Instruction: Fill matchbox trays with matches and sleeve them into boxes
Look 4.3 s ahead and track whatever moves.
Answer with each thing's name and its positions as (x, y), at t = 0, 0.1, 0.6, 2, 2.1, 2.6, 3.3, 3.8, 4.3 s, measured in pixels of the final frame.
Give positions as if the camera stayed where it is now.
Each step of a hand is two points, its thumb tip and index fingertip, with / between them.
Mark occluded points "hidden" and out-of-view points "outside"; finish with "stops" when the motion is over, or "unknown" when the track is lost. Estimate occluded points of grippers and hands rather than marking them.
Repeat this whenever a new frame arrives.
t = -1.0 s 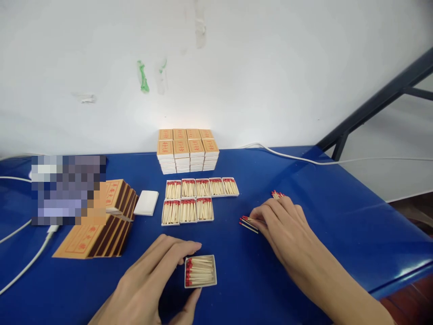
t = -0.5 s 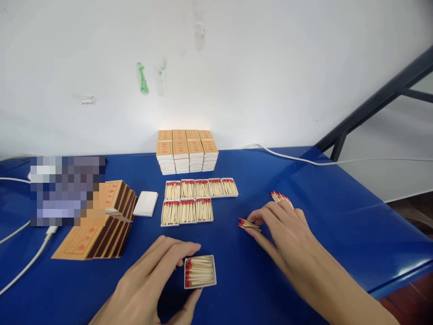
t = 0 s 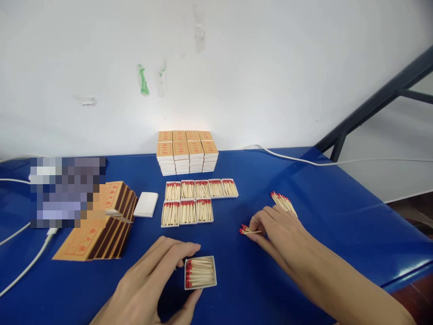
small bunch of red-tipped matches: (251, 231) (250, 232) (249, 233) (250, 237) (249, 237) (248, 238) (249, 244) (253, 243) (238, 242)
right hand: (252, 233)/(253, 241) (252, 235)/(252, 242) (249, 232)/(253, 241) (266, 241)/(257, 236) (263, 234)/(255, 231) (260, 241)/(254, 239) (251, 245)/(248, 237) (249, 237)/(254, 247) (238, 240)/(234, 246)

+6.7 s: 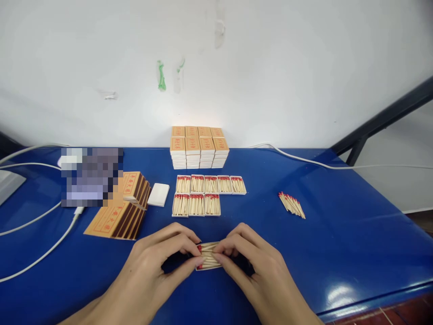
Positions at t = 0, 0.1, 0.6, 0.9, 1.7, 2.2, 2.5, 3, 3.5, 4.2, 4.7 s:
matchbox tray filled with matches: (209, 256) (209, 257) (209, 257) (213, 248) (206, 254) (207, 258) stops
pile of loose red-tipped matches: (292, 204) (292, 204) (292, 204) (292, 204) (292, 204) (292, 204) (288, 203) (277, 205) stops
small bunch of red-tipped matches: hidden hidden hidden hidden hidden hidden hidden hidden hidden (264, 210) (243, 221)
left hand: (201, 254)/(201, 261) (199, 253)/(200, 260) (205, 262)/(205, 250) (196, 257)/(199, 228) (198, 271)/(207, 232) (201, 271)/(204, 245) (200, 271)/(203, 244) (200, 271)/(203, 245) (201, 271)/(203, 244) (200, 270)/(203, 245) (205, 271)/(206, 237)
right hand: (219, 251)/(216, 259) (218, 251)/(215, 259) (212, 270)/(206, 249) (214, 260)/(222, 248) (228, 272)/(215, 237) (301, 199)/(303, 208) (278, 195)/(289, 202) (271, 200)/(277, 196) (277, 203)/(277, 209) (271, 212)/(270, 214) (245, 221)/(238, 217)

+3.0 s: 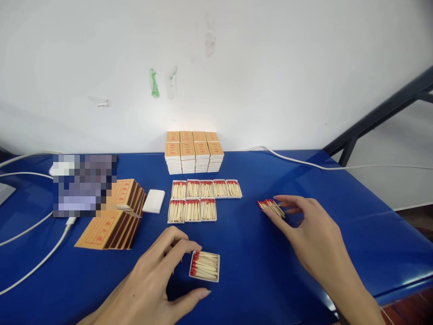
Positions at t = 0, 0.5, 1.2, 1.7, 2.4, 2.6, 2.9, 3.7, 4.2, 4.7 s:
small bunch of red-tipped matches: hidden hidden (260, 213) (239, 226) (220, 244) (218, 248) (226, 239) (204, 260) hidden hidden
left hand: (197, 279)/(200, 252) (198, 279)/(200, 251) (197, 278)/(200, 252) (201, 280)/(202, 244) (197, 275)/(203, 258) (196, 271)/(202, 254) (196, 272)/(202, 254) (197, 271)/(202, 255) stops
right hand: (267, 203)/(273, 199) (273, 206)/(273, 212) (267, 216)/(266, 217) (241, 226)/(235, 221) (224, 243)/(216, 247) (222, 242)/(218, 249) (229, 234)/(227, 241) (217, 259)/(208, 268) (223, 263)/(216, 262) (222, 271)/(212, 272)

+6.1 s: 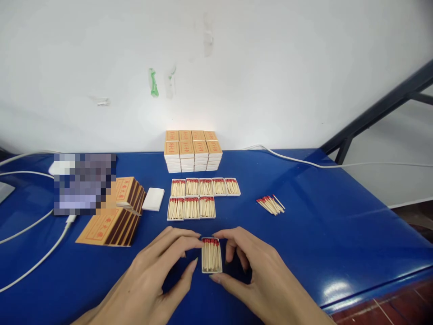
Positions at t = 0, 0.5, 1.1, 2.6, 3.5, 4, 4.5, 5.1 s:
matchbox tray filled with matches: (212, 255) (233, 216) (222, 206) stops
empty white matchbox tray: (153, 200) (153, 200) (153, 200) (192, 259) (209, 263) stops
pile of loose red-tipped matches: (271, 205) (271, 205) (271, 205) (271, 205) (269, 205) (261, 211) stops
left hand: (192, 257)/(208, 242) (190, 258)/(201, 250) (188, 258)/(200, 256) (180, 275)/(204, 261) (197, 271)/(209, 260) (195, 274)/(209, 265) stops
right hand: (217, 275)/(212, 243) (239, 226)/(237, 206) (232, 217)/(226, 196) (212, 269)/(205, 276) (263, 200)/(267, 200) (258, 213)/(261, 205) (251, 226)/(250, 232) (246, 227)/(245, 233)

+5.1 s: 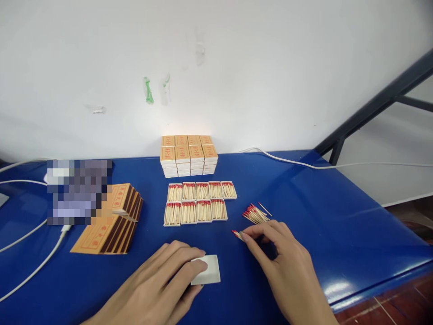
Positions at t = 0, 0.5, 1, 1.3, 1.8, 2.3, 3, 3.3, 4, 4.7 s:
right hand: (242, 231)/(242, 237) (257, 221)/(253, 221) (244, 235)/(247, 245) (239, 231)/(243, 239) (247, 252)/(252, 243) (241, 244)/(245, 237) (239, 235)/(238, 238) (237, 236)/(239, 239) (238, 235)/(240, 239) (258, 223)/(254, 219)

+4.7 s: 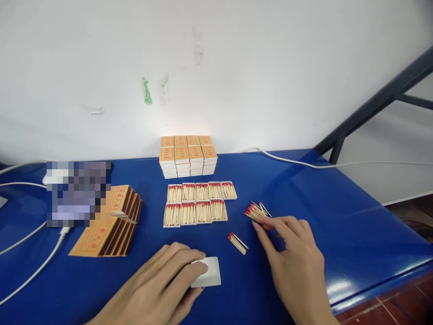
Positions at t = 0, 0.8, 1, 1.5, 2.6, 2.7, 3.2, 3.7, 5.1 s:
right hand: (259, 223)/(254, 220) (249, 229)/(249, 233) (245, 236)/(244, 241) (258, 214)/(255, 216) (244, 230)/(243, 240) (247, 228)/(246, 235) (257, 214)/(254, 210) (255, 214)/(254, 217) (248, 233)/(245, 239)

